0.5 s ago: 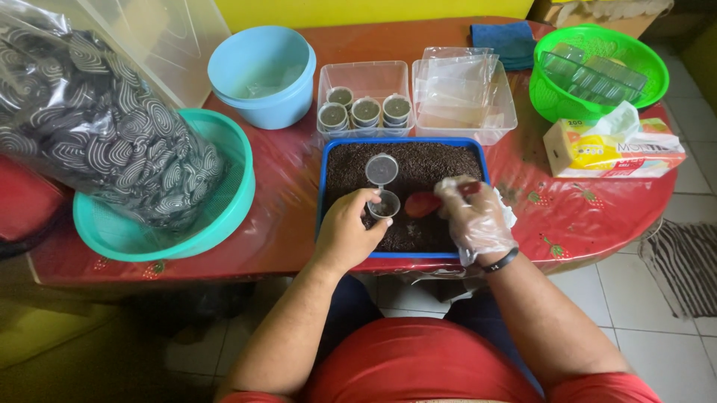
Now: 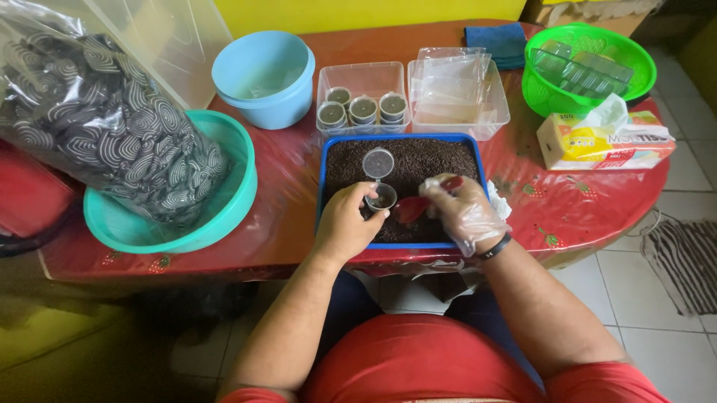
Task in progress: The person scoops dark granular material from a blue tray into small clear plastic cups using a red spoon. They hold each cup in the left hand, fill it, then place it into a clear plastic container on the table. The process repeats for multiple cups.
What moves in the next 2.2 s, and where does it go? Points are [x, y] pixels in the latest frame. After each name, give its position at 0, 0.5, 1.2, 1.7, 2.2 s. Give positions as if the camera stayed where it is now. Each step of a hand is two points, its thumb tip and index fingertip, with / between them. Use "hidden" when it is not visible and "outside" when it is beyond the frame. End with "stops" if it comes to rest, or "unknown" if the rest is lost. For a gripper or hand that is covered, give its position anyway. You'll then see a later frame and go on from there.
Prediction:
red spoon: [426, 201] [437, 182] [426, 199] [436, 178] [414, 206]
left hand: [384, 213]/[375, 197] [386, 215]/[378, 191] [383, 210]/[375, 184] [384, 216]/[377, 185] [381, 212]/[372, 182]
right hand: [425, 188]/[423, 190] [445, 171]/[439, 174] [427, 185]/[427, 186] [445, 172]/[439, 178] [413, 201]/[409, 203]

